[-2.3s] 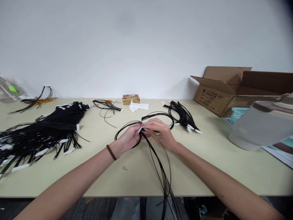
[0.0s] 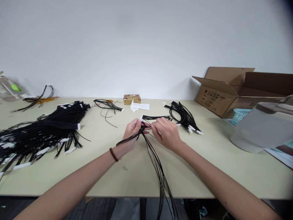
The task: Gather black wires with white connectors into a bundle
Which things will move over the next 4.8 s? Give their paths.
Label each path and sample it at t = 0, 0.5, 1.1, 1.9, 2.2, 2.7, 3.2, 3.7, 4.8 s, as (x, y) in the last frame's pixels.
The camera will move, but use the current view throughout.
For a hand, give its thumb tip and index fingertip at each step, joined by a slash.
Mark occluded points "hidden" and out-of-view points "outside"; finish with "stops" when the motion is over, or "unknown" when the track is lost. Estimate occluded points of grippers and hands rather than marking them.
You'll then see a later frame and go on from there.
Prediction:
black wire bundle with white connectors: (142, 130) (145, 132) (145, 132) (141, 130) (141, 130) (142, 130) (142, 128) (143, 129) (137, 127)
left hand: (143, 119)/(148, 125) (146, 123)/(147, 129) (146, 122)/(147, 129) (141, 123)/(141, 123) (142, 124)/(142, 124) (142, 123)/(142, 124) (142, 123)/(142, 122) (144, 123)/(143, 124) (136, 121)/(137, 121)
right hand: (153, 126)/(154, 130) (150, 126)/(153, 129) (151, 125)/(152, 128) (155, 128)/(148, 128) (149, 134)/(146, 136) (148, 132)/(144, 132) (150, 132)/(145, 133) (150, 131)/(146, 132) (191, 101)/(186, 105)

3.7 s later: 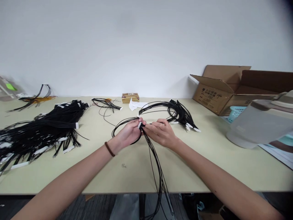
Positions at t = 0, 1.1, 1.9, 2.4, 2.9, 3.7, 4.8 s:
black wire bundle with white connectors: (141, 127) (135, 125) (138, 126) (139, 126) (139, 126) (142, 130) (137, 127)
left hand: (142, 121)/(141, 122) (134, 119)/(135, 119) (141, 119)/(144, 123) (141, 119)/(144, 123) (140, 119)/(144, 123) (145, 120)/(146, 127) (139, 121)/(139, 120)
right hand: (148, 129)/(144, 130) (187, 99)/(183, 102) (152, 122)/(150, 122) (153, 122)/(150, 122) (153, 121)/(151, 122) (150, 124)/(150, 126) (148, 129)/(142, 130)

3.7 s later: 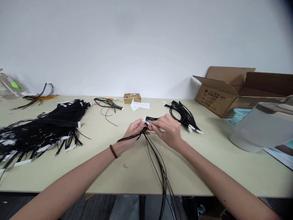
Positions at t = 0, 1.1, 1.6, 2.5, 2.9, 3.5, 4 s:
black wire bundle with white connectors: (144, 130) (139, 127) stops
left hand: (147, 121)/(148, 127) (141, 121)/(142, 120) (140, 122)/(141, 120) (141, 117)/(144, 122) stops
right hand: (152, 124)/(152, 126) (150, 130)/(144, 130) (147, 132)/(142, 132) (153, 124)/(152, 127) stops

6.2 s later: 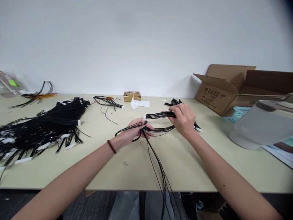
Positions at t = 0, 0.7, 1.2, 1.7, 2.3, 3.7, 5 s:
black wire bundle with white connectors: (144, 127) (140, 125) (144, 125) (143, 125) (138, 124) (141, 124) (143, 126)
left hand: (149, 122)/(150, 126) (142, 118)/(141, 119) (145, 119)/(144, 121) (143, 119)/(143, 119) (139, 118)/(140, 118) (144, 117)/(146, 122) (145, 118)/(149, 123)
right hand: (167, 112)/(169, 110) (149, 129)/(145, 130) (150, 127)/(147, 128) (150, 127)/(145, 127) (190, 98)/(186, 95) (157, 119)/(154, 120) (154, 121)/(152, 123)

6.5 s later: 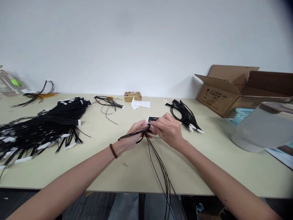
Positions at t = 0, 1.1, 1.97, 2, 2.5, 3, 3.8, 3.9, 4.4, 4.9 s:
black wire bundle with white connectors: (147, 130) (142, 128) (137, 125) (137, 125) (140, 125) (141, 125) (141, 126) (141, 126) (143, 127) (146, 131)
left hand: (148, 122)/(154, 130) (144, 123)/(143, 122) (140, 120)/(140, 119) (140, 120)/(139, 119) (143, 117)/(145, 121) (143, 117)/(147, 122) (143, 117)/(145, 122) (142, 117)/(144, 122) (143, 118)/(144, 123) (148, 120)/(146, 128)
right hand: (156, 124)/(152, 127) (147, 135)/(144, 135) (178, 103)/(174, 108) (182, 101)/(179, 106) (153, 124)/(152, 126) (154, 124)/(153, 126) (151, 125)/(153, 130) (152, 125)/(153, 130) (152, 125)/(152, 129) (152, 125)/(152, 128)

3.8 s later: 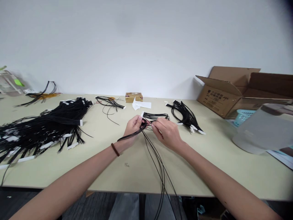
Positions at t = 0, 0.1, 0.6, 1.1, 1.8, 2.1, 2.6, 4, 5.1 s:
black wire bundle with white connectors: (143, 126) (143, 126) (144, 127) (147, 131) (142, 125) (144, 126) (140, 124) (146, 126) (140, 124)
left hand: (144, 117)/(146, 122) (144, 117)/(146, 122) (145, 118)/(146, 123) (149, 120)/(147, 128) (145, 117)/(146, 122) (148, 120)/(149, 125) (142, 119)/(142, 119) (147, 120)/(146, 120) (142, 118)/(142, 120)
right hand: (153, 125)/(155, 130) (153, 125)/(155, 130) (154, 125)/(153, 129) (153, 125)/(154, 128) (169, 112)/(170, 110) (172, 111)/(170, 110) (156, 126)/(148, 126) (152, 129)/(149, 130) (183, 103)/(180, 103)

